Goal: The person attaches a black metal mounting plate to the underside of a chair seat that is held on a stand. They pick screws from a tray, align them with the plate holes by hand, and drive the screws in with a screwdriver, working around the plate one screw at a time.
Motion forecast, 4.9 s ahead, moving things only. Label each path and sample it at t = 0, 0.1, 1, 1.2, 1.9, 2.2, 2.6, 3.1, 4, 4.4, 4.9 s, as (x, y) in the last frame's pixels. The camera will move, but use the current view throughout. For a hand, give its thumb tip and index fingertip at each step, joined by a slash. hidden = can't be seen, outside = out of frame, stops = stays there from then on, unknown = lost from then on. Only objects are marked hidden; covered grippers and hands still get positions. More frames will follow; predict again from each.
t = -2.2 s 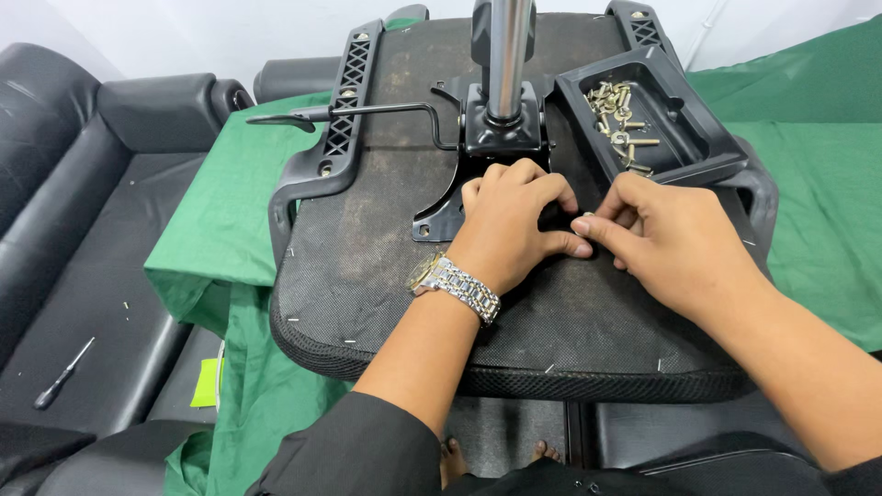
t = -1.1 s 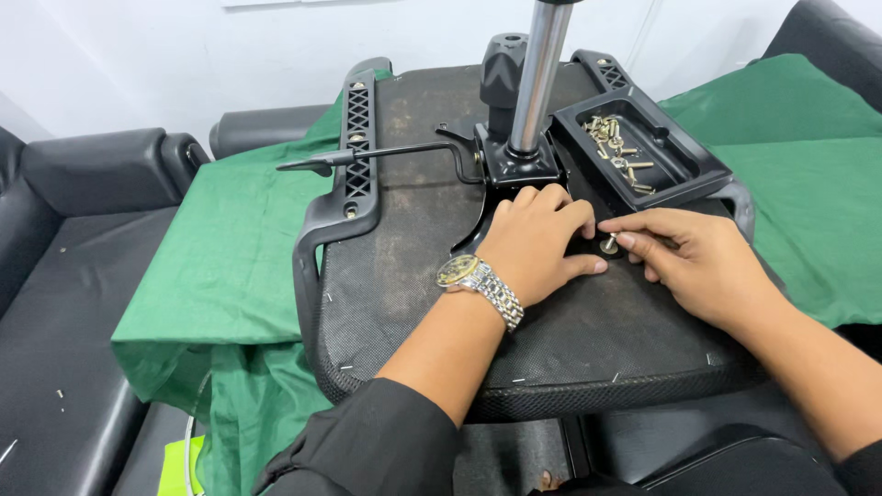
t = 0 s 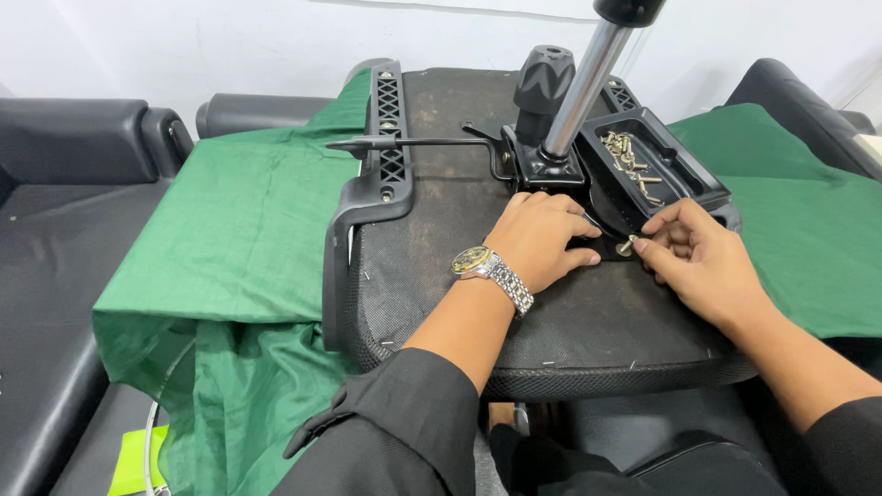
right hand: (637, 243)/(645, 235) (635, 245)/(630, 225) (624, 246)/(646, 251) (638, 237)/(647, 229) (644, 251)/(629, 240) (645, 248)/(637, 215) (630, 252)/(643, 219) (630, 250)/(632, 242) (621, 252)/(622, 220) (628, 256)/(641, 252) (628, 254)/(637, 253)

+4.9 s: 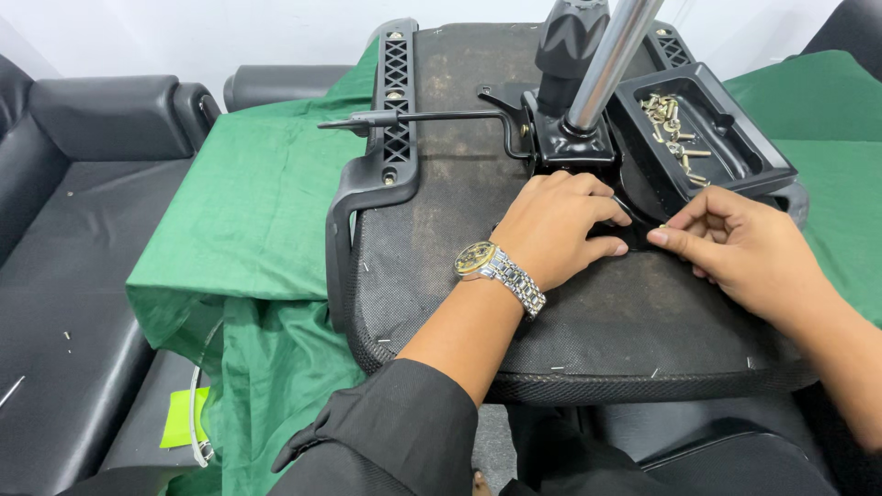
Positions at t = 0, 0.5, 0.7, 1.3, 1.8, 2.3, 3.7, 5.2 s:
left hand: (622, 250)/(621, 225) (624, 250)/(623, 223) (624, 251)/(622, 224) (623, 248)/(623, 222) (623, 252)/(624, 225) (625, 252)/(623, 225) (626, 253)/(627, 224) (512, 219)/(506, 216)
right hand: (664, 241)/(675, 239) (656, 240)/(677, 241) (673, 218)/(680, 213) (705, 166)/(701, 143) (723, 135)/(711, 130) (717, 118)/(702, 122) (661, 101)/(677, 97) (534, 217)/(532, 202)

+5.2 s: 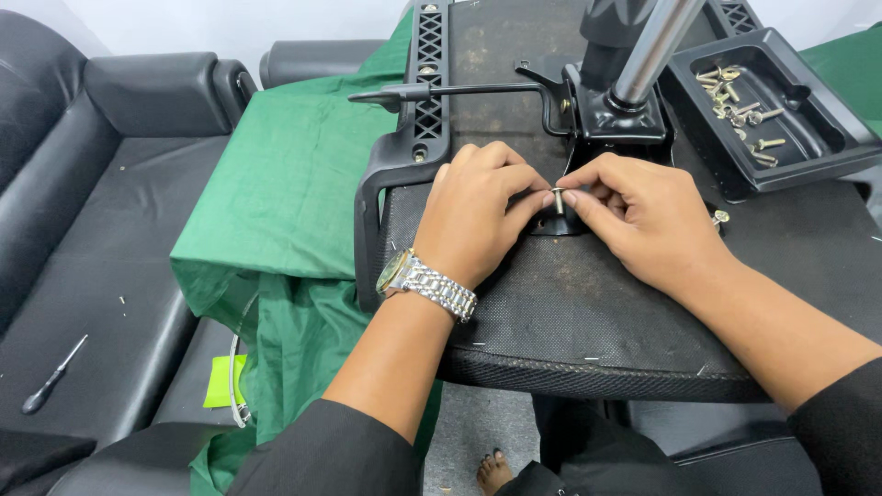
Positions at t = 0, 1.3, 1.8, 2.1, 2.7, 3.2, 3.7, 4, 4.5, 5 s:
brass screw with washer: (558, 200) (544, 205) (537, 205) (545, 215) (542, 220) (546, 221) (544, 223) (538, 222) (532, 216) (547, 213)
left hand: (548, 200)/(541, 197) (534, 230)/(531, 198) (539, 226)/(532, 196) (535, 219)/(527, 202) (539, 229)/(533, 212) (541, 238)/(529, 216) (534, 225)/(529, 216) (531, 219)/(524, 215) (527, 209)/(516, 208) (542, 204)/(525, 203)
right hand: (571, 198)/(570, 183) (555, 216)/(563, 201) (572, 208)/(540, 191) (568, 203)/(547, 191) (555, 234)/(553, 207) (561, 237)/(545, 210) (557, 231)/(553, 213) (553, 229)/(550, 211) (560, 215)/(545, 196) (560, 201)/(554, 198)

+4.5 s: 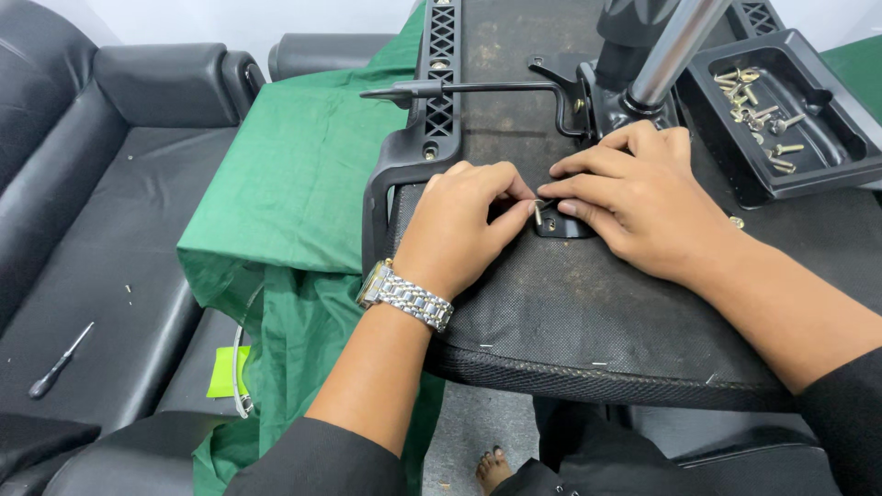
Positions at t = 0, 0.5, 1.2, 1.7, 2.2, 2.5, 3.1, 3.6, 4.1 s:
left hand: (532, 207)/(521, 205) (547, 201)/(530, 201) (547, 211)/(533, 211) (544, 213)/(530, 213) (548, 213)/(545, 209) (551, 221)/(550, 212) (552, 219)/(552, 198) (547, 204)/(544, 194) (541, 216)/(547, 202)
right hand: (566, 212)/(550, 192) (566, 197)/(559, 194) (561, 197)/(557, 193) stops

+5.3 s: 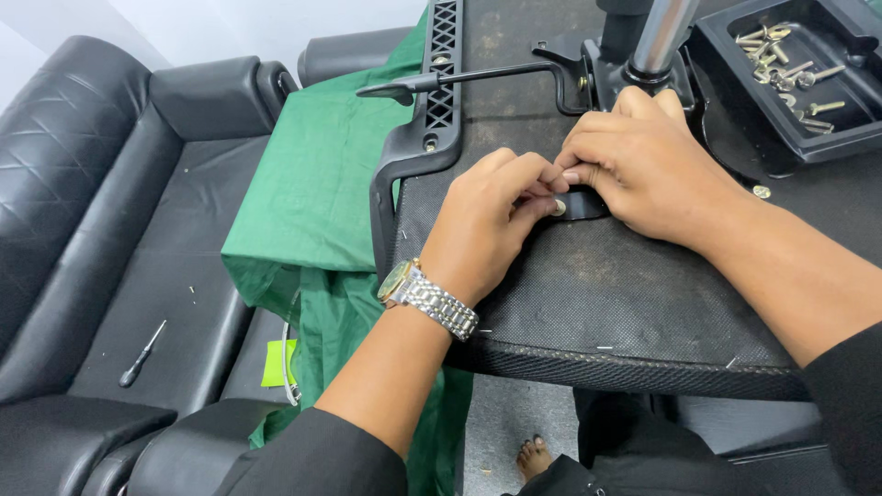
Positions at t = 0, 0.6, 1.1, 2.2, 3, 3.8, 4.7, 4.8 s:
left hand: (556, 203)/(556, 188) (561, 209)/(557, 197) (561, 203)/(556, 194) (558, 206)/(553, 179) (565, 206)/(561, 193) (565, 199)/(547, 190) stops
right hand: (571, 180)/(567, 177) (574, 180)/(568, 177) (572, 179)/(568, 175) (572, 178)/(568, 176) (572, 176)/(569, 175) (567, 177)/(564, 174) (582, 176)/(578, 164) (578, 201)/(577, 181)

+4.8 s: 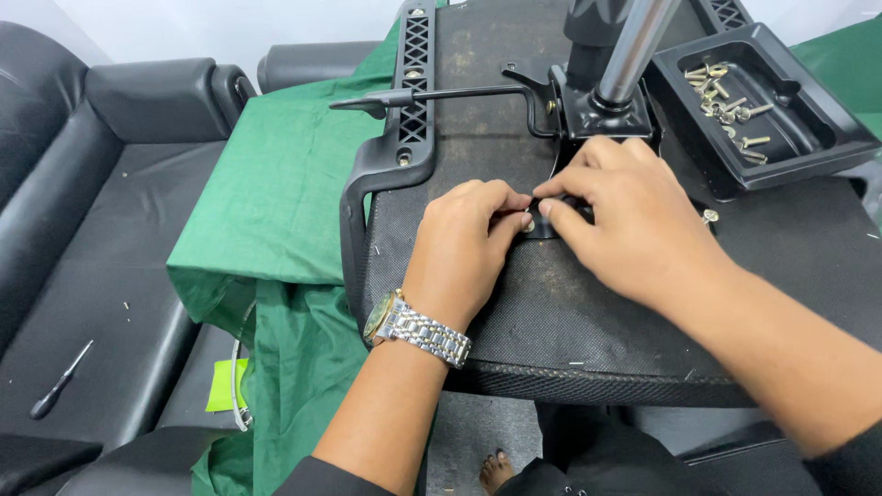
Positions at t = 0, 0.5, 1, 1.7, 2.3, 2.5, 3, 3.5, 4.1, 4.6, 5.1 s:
brass screw with washer: (529, 222) (522, 222) (526, 214) (533, 200) (515, 195) (513, 193) (503, 173) (553, 158) (558, 195) (552, 199) (521, 191)
left hand: (526, 213)/(518, 206) (520, 201)/(511, 200) (513, 200)/(506, 196) (526, 215)/(535, 194) (503, 186)/(509, 194) (501, 181)/(505, 189) (495, 172)/(495, 192) (560, 251)/(527, 189) (552, 97)/(521, 88) (531, 67)/(486, 87) (512, 78)/(531, 86)
right hand: (549, 212)/(547, 193) (530, 238)/(541, 220) (524, 235)/(538, 223) (553, 211)/(558, 205) (533, 189)/(526, 193) (528, 186)/(532, 186) (513, 170)/(508, 182) (556, 142)/(559, 148) (566, 192)/(567, 184) (560, 193)/(561, 187) (533, 193)/(535, 180)

